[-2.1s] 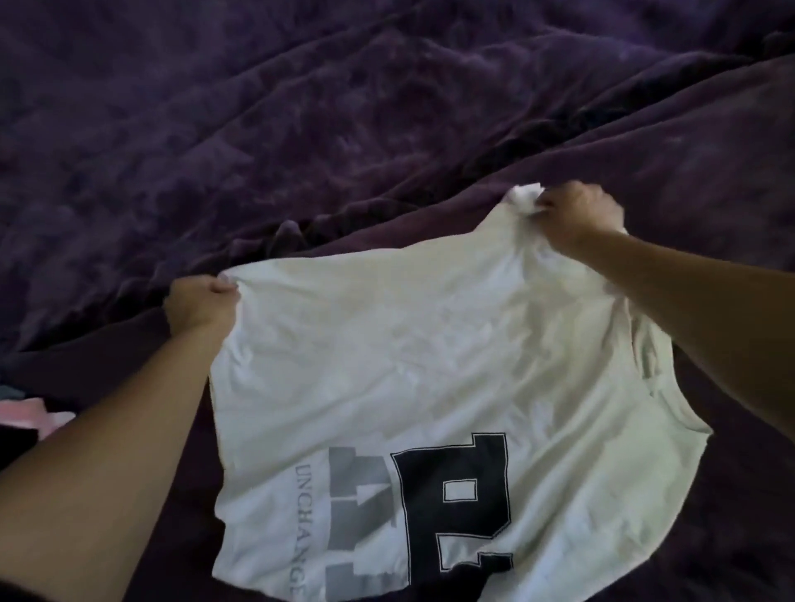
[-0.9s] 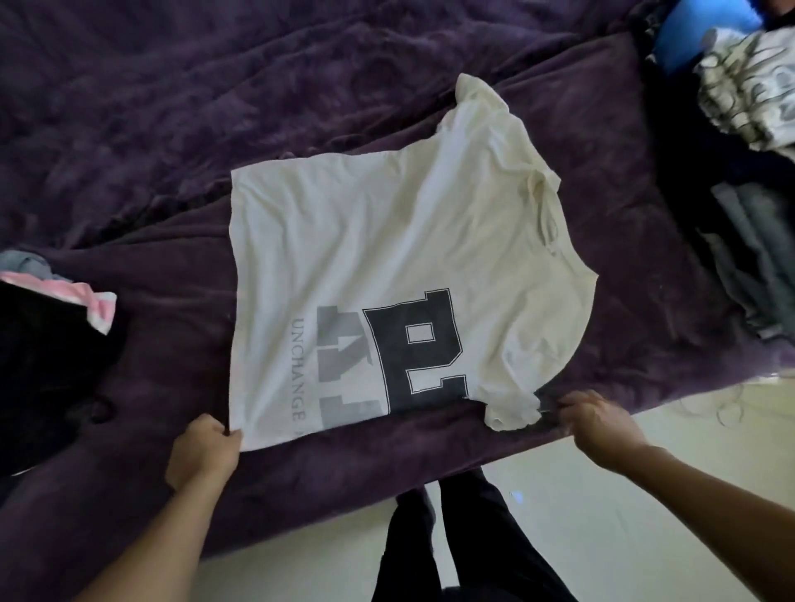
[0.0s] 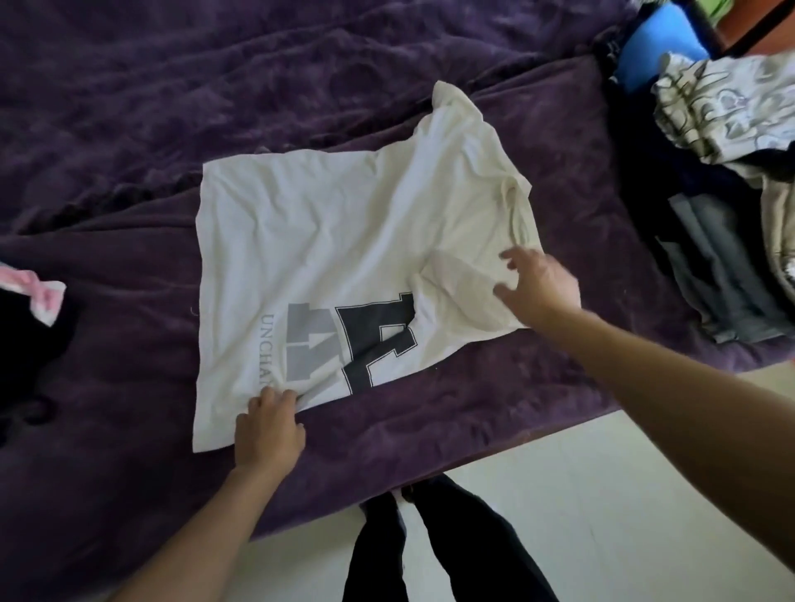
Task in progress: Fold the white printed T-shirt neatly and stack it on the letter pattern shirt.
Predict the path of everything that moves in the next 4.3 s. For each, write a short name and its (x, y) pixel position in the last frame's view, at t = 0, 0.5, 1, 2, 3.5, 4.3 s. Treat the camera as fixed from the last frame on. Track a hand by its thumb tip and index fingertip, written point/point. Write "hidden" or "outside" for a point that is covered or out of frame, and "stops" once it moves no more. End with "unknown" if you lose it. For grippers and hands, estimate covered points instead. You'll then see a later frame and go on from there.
white printed T-shirt: (373, 267) (380, 251) (380, 251) (373, 246) (320, 257) (324, 209)
left hand: (301, 418)/(294, 395) (357, 372)/(353, 355) (422, 326)/(407, 310) (497, 198)/(510, 175) (173, 398)/(191, 372) (234, 279)/(229, 261)
right hand: (496, 286)/(501, 255) (541, 284)/(546, 294) (526, 229)/(525, 224) (516, 262)/(538, 256) (438, 330)/(418, 315) (402, 192)/(419, 188)

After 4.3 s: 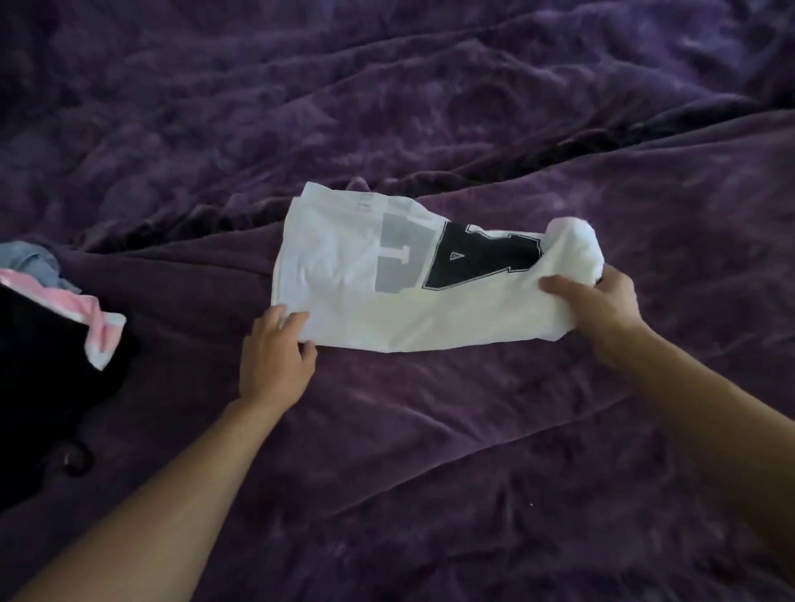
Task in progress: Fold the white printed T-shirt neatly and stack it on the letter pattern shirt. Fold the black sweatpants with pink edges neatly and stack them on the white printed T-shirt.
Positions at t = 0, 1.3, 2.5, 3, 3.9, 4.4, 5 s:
white printed T-shirt: (429, 279) (434, 388) outside outside hidden hidden hidden
left hand: (306, 345)/(303, 319) (351, 422)/(391, 391) outside outside unknown
right hand: (538, 280)/(558, 272) (513, 458)/(479, 410) outside outside outside outside (56, 468)/(75, 439)

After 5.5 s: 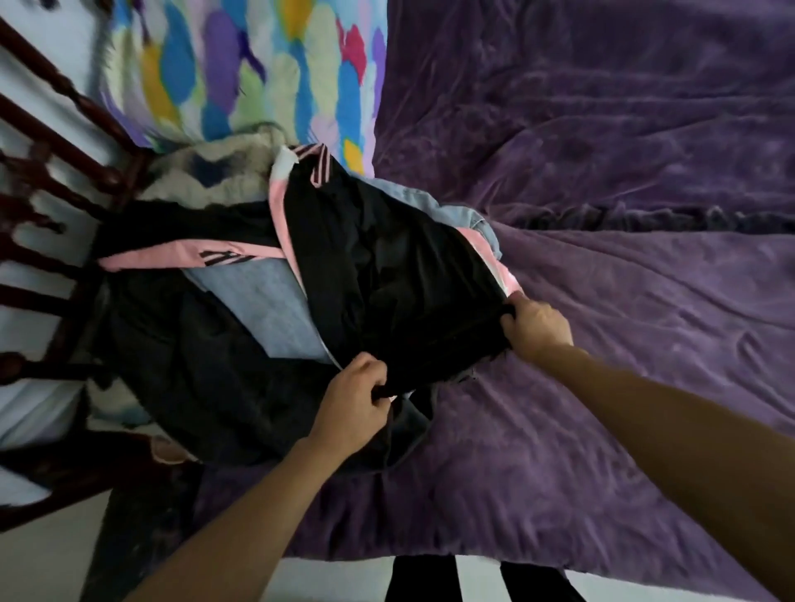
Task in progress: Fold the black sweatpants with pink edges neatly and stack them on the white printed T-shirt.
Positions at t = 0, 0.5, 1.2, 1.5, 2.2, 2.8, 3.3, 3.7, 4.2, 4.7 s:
black sweatpants with pink edges: (391, 285) (429, 294) outside (607, 91) outside outside outside outside outside outside
left hand: (383, 396)/(384, 396) (392, 361)/(342, 352) unknown
right hand: (507, 316)/(510, 310) (569, 334)/(554, 257) unknown

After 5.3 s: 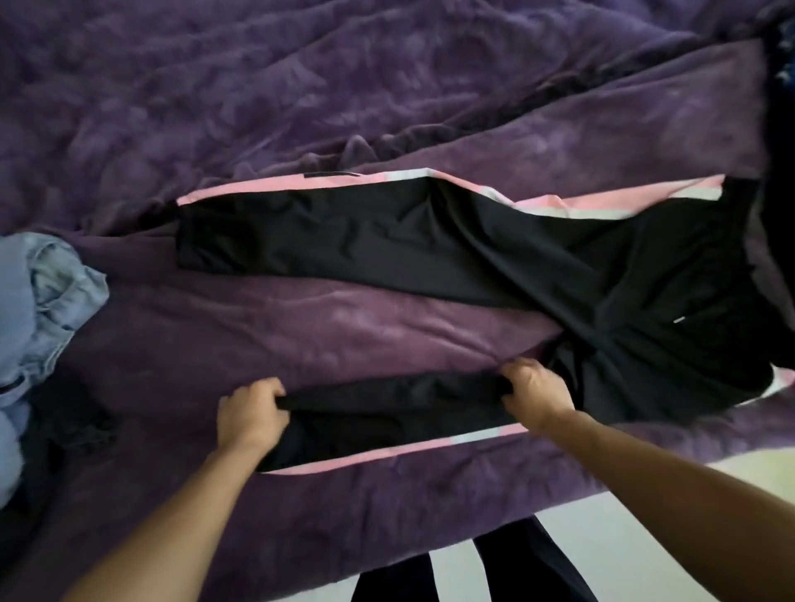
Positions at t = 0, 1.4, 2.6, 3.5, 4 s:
black sweatpants with pink edges: (534, 279) (569, 314) (538, 268) (444, 283) (406, 266)
left hand: (280, 407)/(280, 398) (522, 465)/(521, 428) (504, 218)/(495, 203) (269, 398)/(264, 386) (214, 208)/(188, 223)
right hand: (506, 395)/(501, 369) (732, 393)/(718, 360) (694, 238)/(696, 208) (432, 253)/(420, 221) (393, 206)/(396, 178)

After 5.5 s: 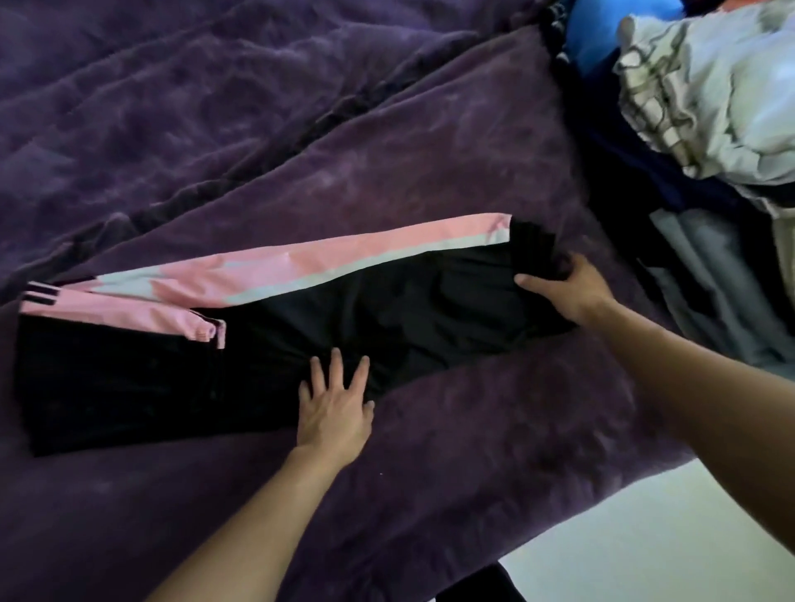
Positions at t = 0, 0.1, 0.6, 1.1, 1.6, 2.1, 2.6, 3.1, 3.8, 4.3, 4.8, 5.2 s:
black sweatpants with pink edges: (304, 335) (313, 330) (203, 369) (192, 357) outside (12, 375) (35, 357) outside hidden outside outside outside
left hand: (372, 397)/(364, 352) (369, 399)/(361, 352) (212, 405)/(204, 375) (253, 406)/(255, 357) (9, 438)/(32, 411) (104, 470)/(95, 390) (81, 419)/(88, 358) (281, 524)/(322, 432) outside outside outside outside/(732, 512)
right hand: (516, 278)/(551, 263) (508, 287)/(526, 273) (329, 277)/(366, 216) (361, 299)/(396, 274) (72, 350)/(104, 328) (163, 475)/(137, 389) (206, 391)/(161, 347) (461, 501)/(410, 423) outside outside outside outside

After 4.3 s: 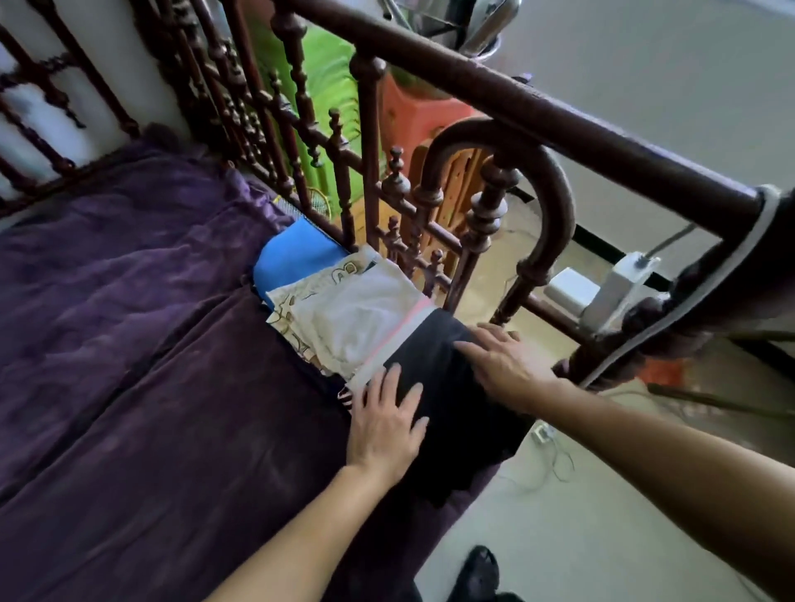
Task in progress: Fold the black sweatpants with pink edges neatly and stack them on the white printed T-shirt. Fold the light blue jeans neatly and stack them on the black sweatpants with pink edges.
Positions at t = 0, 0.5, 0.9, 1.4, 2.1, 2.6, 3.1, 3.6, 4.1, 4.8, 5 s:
black sweatpants with pink edges: (447, 397) (433, 407) (436, 400) hidden hidden hidden hidden hidden hidden hidden hidden
left hand: (427, 426)/(418, 390) (404, 425)/(389, 382) outside unknown
right hand: (468, 366)/(451, 336) (437, 399)/(424, 355) (259, 494)/(238, 467) outside outside outside outside outside outside unknown

